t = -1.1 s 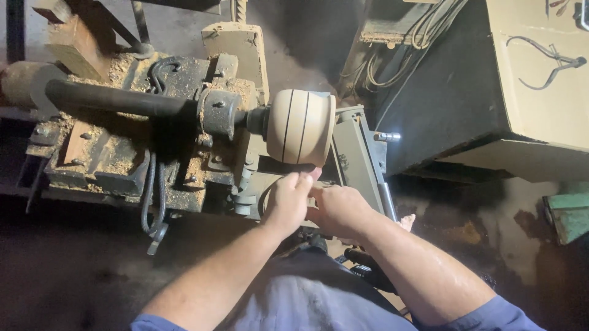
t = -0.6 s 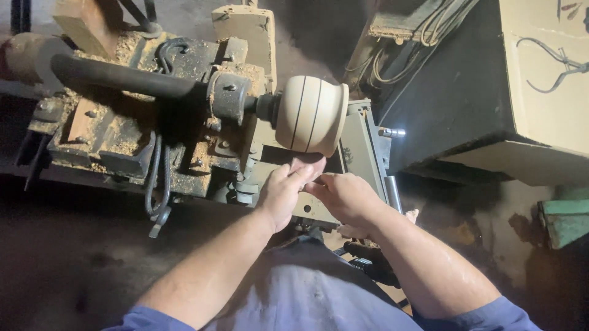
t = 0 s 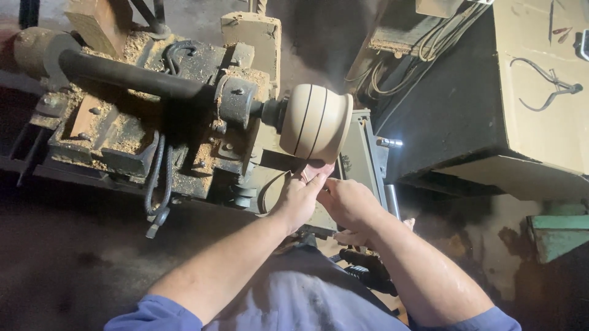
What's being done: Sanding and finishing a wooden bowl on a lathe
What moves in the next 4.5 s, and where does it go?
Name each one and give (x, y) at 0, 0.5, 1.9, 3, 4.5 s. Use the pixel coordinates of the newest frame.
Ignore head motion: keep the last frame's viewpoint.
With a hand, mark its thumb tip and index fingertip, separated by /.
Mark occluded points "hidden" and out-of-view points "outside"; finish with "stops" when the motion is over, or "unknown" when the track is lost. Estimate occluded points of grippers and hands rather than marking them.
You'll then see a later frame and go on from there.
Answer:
reddish sandpaper strip: (316, 172) (317, 167) (291, 160) (292, 162) (308, 177)
left hand: (330, 176)/(330, 177) (325, 176)/(325, 182) (289, 173)/(295, 185) (292, 172)/(294, 181) (306, 186)/(308, 194)
right hand: (320, 184)/(328, 200) (323, 189)/(333, 198) (297, 214)/(304, 178) (297, 209)/(307, 176) (308, 206)/(312, 193)

